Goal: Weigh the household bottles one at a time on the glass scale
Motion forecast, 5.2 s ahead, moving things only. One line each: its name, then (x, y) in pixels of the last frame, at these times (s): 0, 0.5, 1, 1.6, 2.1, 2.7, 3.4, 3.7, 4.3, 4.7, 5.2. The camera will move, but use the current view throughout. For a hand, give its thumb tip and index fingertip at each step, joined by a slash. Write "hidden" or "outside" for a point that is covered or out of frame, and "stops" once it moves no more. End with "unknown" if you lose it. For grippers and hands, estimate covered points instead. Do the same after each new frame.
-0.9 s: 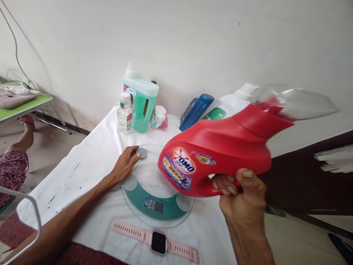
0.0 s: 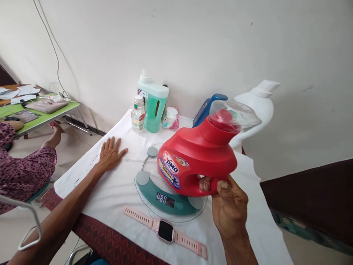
red OMO detergent bottle: (196, 159) (197, 157) (197, 157) (198, 156) (175, 122) (131, 117) stops
white jug with green label: (255, 110) (255, 110) (255, 110) (255, 110) (255, 110) (255, 110) (239, 117) (241, 116) (278, 144) (191, 158) (194, 152)
left hand: (127, 148)/(120, 140) (153, 145)/(150, 129) (153, 143)/(156, 139) (133, 136)/(136, 140) (114, 140)/(117, 145) (123, 140)/(122, 134) (131, 141)/(123, 135) (130, 143)/(124, 135) (131, 146)/(124, 136) (130, 146)/(124, 136) (131, 148)/(128, 142)
right hand: (219, 178)/(209, 184) (244, 177)/(223, 179) (224, 171)/(217, 183) (200, 168)/(210, 180) (172, 129)/(191, 150) (128, 116)/(135, 121) (250, 114)/(263, 122) (249, 110)/(254, 121) (300, 145)/(322, 179) (209, 163)/(224, 187) (244, 180)/(232, 181)

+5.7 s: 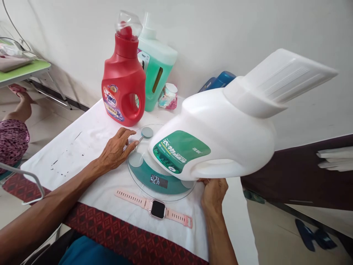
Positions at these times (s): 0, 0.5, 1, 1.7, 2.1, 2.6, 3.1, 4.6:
white jug with green label: (215, 136) (215, 136) (209, 136) (212, 82) (188, 89) stops
blue shampoo bottle: (218, 82) (218, 82) (218, 82) (218, 82) (218, 82) (218, 82) (222, 84) (204, 146)

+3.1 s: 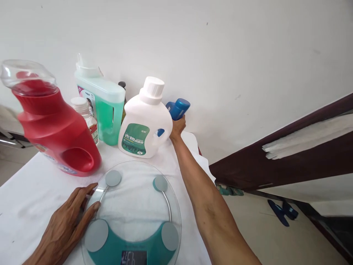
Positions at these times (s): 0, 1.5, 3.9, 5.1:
red OMO detergent bottle: (56, 129) (56, 129) (56, 129) (77, 120)
blue shampoo bottle: (177, 110) (172, 194) (9, 196) (10, 192)
left hand: (96, 203)/(96, 187) (93, 206)/(93, 189) outside (111, 230)/(94, 189)
right hand: (164, 114)/(174, 113) (197, 229)/(185, 207) outside/(9, 177) (53, 128)/(90, 150)

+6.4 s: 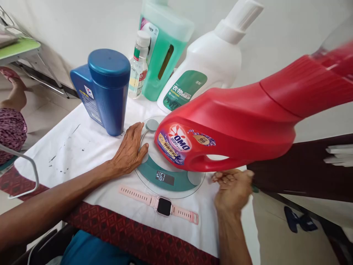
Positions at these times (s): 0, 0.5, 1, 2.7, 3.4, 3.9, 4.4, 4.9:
red OMO detergent bottle: (232, 125) (232, 125) (232, 125) (260, 84) (298, 40) stops
white jug with green label: (205, 68) (205, 68) (205, 68) (205, 68) (200, 75) (216, 72) (235, 121) (225, 123)
right hand: (252, 167)/(226, 170) (217, 161)/(213, 174) (218, 161)/(213, 172) (309, 81)/(272, 92) (244, 62)/(227, 76) (290, 37)/(251, 66) outside/(307, 138) outside/(279, 151)

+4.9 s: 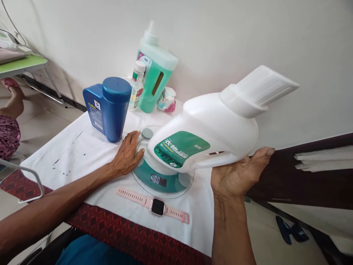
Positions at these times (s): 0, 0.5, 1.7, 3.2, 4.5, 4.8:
white jug with green label: (205, 132) (212, 128) (197, 134) (233, 110) stops
pack of wet wipes: (167, 100) (167, 100) (167, 100) (167, 100) (180, 132) (171, 150)
right hand: (274, 145)/(239, 152) (220, 164)/(203, 174) (273, 144)/(227, 136) (265, 103)/(256, 109) (186, 133)/(192, 130) (174, 170)/(191, 149)

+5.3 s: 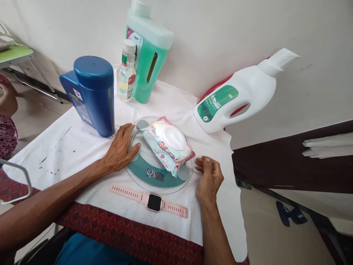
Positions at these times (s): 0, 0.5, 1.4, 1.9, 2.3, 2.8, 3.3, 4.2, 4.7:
pack of wet wipes: (169, 144) (169, 144) (167, 141) (192, 87) (183, 85) (177, 76) hidden hidden hidden
translucent green liquid jug: (147, 57) (147, 57) (147, 57) (147, 57) (147, 57) (147, 58) (200, 71) (203, 118) (211, 108)
right hand: (207, 158)/(202, 158) (201, 157)/(201, 157) (164, 146)/(176, 137) (188, 87)/(202, 88) (175, 82)/(191, 76) (144, 35)/(152, 58) (210, 39)/(215, 70) (269, 153)/(220, 149) (212, 156)/(202, 169)

